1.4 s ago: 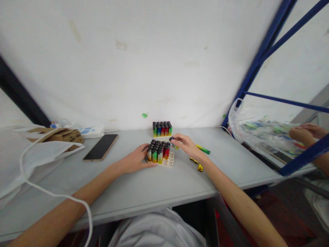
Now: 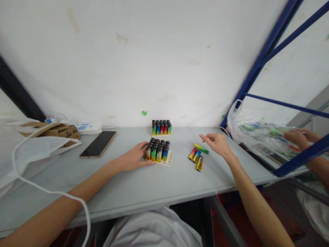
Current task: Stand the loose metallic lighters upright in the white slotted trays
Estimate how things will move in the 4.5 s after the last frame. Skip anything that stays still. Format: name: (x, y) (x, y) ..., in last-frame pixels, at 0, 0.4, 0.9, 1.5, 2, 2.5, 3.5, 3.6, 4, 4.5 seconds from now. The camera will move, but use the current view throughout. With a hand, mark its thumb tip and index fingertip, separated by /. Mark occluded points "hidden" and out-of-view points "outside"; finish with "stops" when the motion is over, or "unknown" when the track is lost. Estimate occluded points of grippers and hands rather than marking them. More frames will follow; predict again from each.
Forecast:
green and gold lighter: (202, 149) (200, 145) (185, 132) (181, 136) (181, 140) (182, 139) (167, 154) (166, 153) (162, 154) (162, 154)
right hand: (200, 136)/(204, 144) (196, 146)/(197, 146) (180, 132)/(182, 130) (175, 132)/(178, 141) (175, 137)/(180, 145) (175, 135)/(179, 144) (163, 154)/(168, 158) (162, 154)/(170, 157) (186, 132)/(189, 142) (187, 151)/(194, 148)

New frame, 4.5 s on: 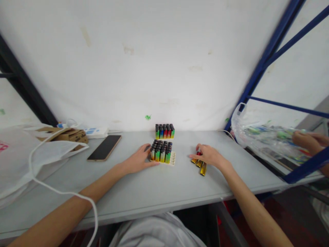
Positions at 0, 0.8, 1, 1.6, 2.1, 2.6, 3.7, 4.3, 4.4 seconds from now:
silver and gold lighter: (203, 169) (203, 169) (213, 171) (205, 146) (179, 144) (178, 146) (177, 146) (172, 151) (173, 151)
right hand: (191, 155)/(198, 152) (205, 153)/(206, 151) (209, 165)/(211, 160) (199, 143)/(198, 144) (173, 142)/(183, 149) (175, 145)/(182, 153) (176, 142)/(177, 148) (171, 150)/(175, 155) (171, 151)/(173, 152)

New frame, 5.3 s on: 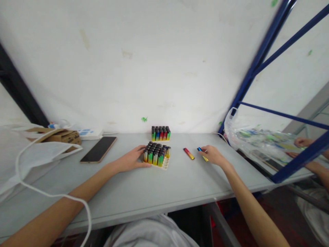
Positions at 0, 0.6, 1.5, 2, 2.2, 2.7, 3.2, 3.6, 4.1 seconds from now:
blue and gold lighter: (203, 154) (182, 144) (181, 147) (176, 152) (173, 155) (168, 154) stops
red and gold lighter: (189, 154) hidden hidden hidden hidden hidden (191, 153) (186, 148) (185, 146)
right hand: (198, 152)/(199, 153) (176, 140)/(182, 149) (176, 145)/(181, 152) (173, 147)/(179, 154) (170, 151)/(177, 157) (166, 156)/(173, 160) (185, 149)/(188, 150) (181, 145)/(183, 146) (179, 143)/(181, 148)

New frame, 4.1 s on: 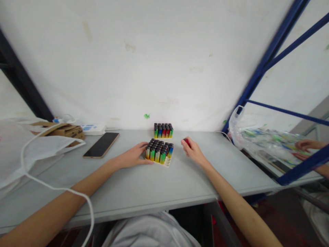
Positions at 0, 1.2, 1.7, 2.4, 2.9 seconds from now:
red and gold lighter: (187, 143) (186, 143) (185, 152) (172, 151) (178, 148)
white slotted lighter tray: (158, 156) (158, 156) (158, 156) (159, 155) (163, 147)
left hand: (153, 163)/(153, 151) (153, 163)/(153, 150) (153, 163)/(153, 148) (154, 162)/(154, 148) (159, 154)/(156, 145)
right hand: (181, 141)/(183, 146) (179, 143)/(182, 149) (171, 153)/(173, 158) (167, 154)/(171, 157) (173, 149)/(175, 151)

